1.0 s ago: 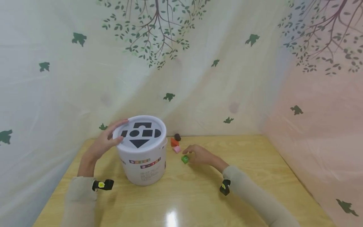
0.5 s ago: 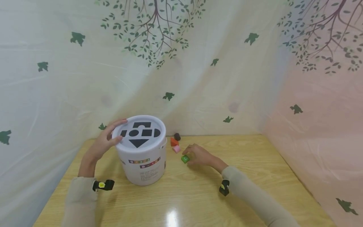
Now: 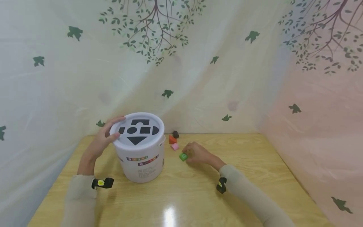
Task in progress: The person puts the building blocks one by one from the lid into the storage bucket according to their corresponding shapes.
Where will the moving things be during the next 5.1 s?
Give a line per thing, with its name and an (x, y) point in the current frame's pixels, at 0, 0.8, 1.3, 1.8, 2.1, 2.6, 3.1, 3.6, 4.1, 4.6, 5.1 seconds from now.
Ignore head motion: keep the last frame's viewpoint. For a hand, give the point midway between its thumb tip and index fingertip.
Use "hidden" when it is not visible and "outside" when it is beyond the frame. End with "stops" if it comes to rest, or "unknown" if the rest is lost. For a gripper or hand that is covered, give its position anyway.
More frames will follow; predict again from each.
green square block: (183, 156) (183, 156) (183, 157) (182, 156) (180, 152) (178, 135) (170, 116) (155, 120) (146, 125) stops
right hand: (186, 157) (184, 157) (184, 158) (182, 157) (181, 151) (179, 135) (171, 117) (156, 120) (147, 126) stops

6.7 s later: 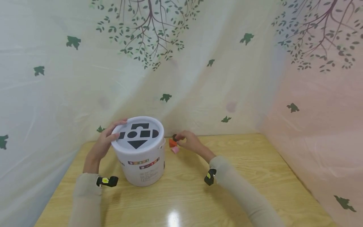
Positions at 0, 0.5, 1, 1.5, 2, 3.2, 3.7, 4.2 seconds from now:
pink semicircular block: (175, 149) (175, 149) (173, 151) (174, 155) (176, 159) (177, 156) (175, 134) (159, 125)
right hand: (177, 141) (175, 148) (174, 152) (174, 155) (177, 160) (177, 156) (175, 135) (160, 127)

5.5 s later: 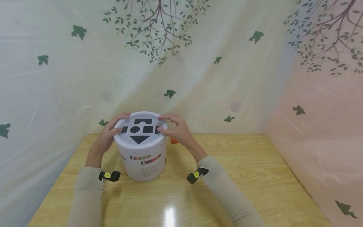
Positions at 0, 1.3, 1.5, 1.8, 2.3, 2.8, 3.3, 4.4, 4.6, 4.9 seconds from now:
dark purple cylinder block: (177, 135) (177, 135) (177, 135) (177, 135) (177, 134) (179, 132) (180, 136) (183, 141) stops
right hand: (159, 124) (177, 126) (180, 130) (181, 135) (179, 132) (177, 133) (180, 139) (182, 144) stops

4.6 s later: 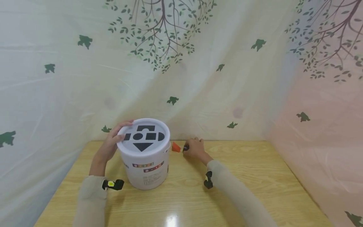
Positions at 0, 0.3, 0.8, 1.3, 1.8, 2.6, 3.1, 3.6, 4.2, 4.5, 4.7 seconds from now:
dark purple cylinder block: (186, 147) (187, 147) (185, 145) (184, 134) (169, 123) (138, 126) (137, 131) (137, 132) hidden hidden hidden
right hand: (185, 151) (185, 151) (184, 146) (183, 135) (169, 125) (138, 127) (137, 131) (137, 132) (137, 131) stops

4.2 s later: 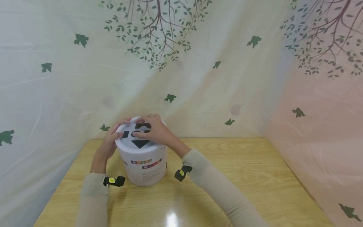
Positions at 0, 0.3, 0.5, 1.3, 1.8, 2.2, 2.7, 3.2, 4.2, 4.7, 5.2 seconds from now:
right hand: (135, 129) (135, 127) (135, 127) (154, 115) (175, 118) (176, 131) (175, 140) (173, 143) (176, 147) stops

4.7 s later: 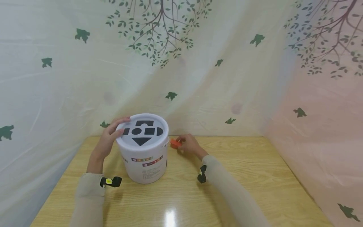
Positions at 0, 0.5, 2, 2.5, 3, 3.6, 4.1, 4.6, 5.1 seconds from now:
orange triangular block: (175, 144) (176, 145) (147, 135) (143, 139) (140, 140) (139, 140) hidden hidden hidden
right hand: (178, 145) (179, 145) (155, 133) (150, 137) stops

